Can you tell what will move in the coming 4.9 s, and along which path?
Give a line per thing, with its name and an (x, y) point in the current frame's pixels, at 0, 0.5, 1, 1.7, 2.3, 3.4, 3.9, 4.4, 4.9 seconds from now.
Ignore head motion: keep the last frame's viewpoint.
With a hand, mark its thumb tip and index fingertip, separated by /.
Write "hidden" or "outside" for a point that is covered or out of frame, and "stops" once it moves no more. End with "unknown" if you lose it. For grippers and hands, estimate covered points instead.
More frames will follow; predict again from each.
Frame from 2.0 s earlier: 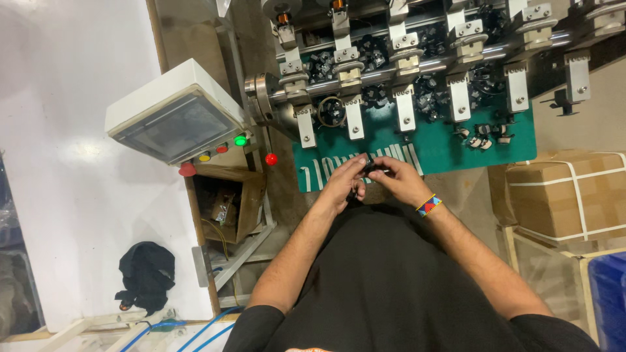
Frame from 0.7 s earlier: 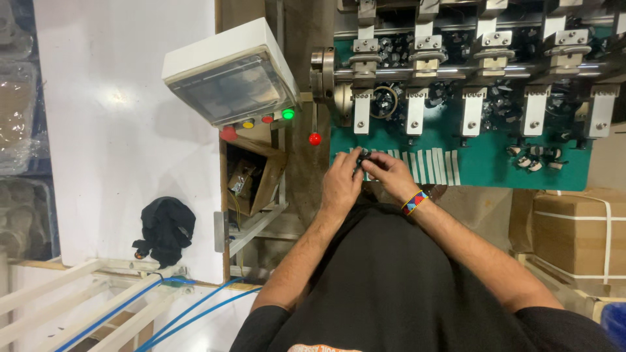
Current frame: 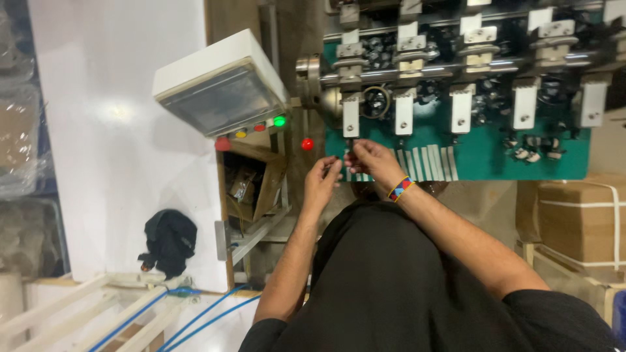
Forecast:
bunch of white-taped black coils: (532, 149) (539, 146) (524, 142) (521, 142) (515, 142) (394, 206) (294, 310) outside hidden
black cloth: (169, 242) (169, 242) (169, 242) (169, 242) (169, 242) (169, 242) (169, 242) (169, 242) (174, 226)
left hand: (339, 162)/(338, 158) (332, 215)/(327, 221) (366, 203)/(361, 207) (392, 237)/(392, 243) (395, 231)/(388, 234) (357, 253)/(356, 256) (348, 254)/(341, 246) (246, 234)/(233, 230) (188, 221)/(173, 218)
right hand: (357, 148)/(349, 147) (503, 141)/(544, 123) (494, 140)/(527, 122) (509, 154)/(514, 136) (500, 153)/(505, 143) (384, 202)/(380, 199) (300, 318)/(291, 310) (317, 223)/(306, 206) (405, 226)/(405, 217)

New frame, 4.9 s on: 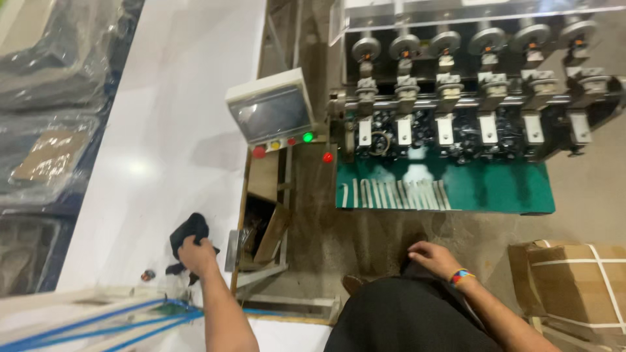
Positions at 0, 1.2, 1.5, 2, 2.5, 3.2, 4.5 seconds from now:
black cloth: (189, 238) (317, 234) (332, 222) (345, 243) (447, 211) (508, 183) (479, 195)
left hand: (204, 233)/(191, 229) (282, 239)/(310, 222) (335, 237)/(310, 216) (316, 229)/(332, 224) (439, 216)/(460, 216) (402, 239)/(398, 239) (380, 220)/(379, 221)
right hand: (408, 253)/(407, 247) (333, 244)/(326, 224) (328, 233)/(318, 228) (340, 250)/(328, 242) (449, 206)/(450, 202) (507, 181)/(513, 172) (489, 178)/(500, 175)

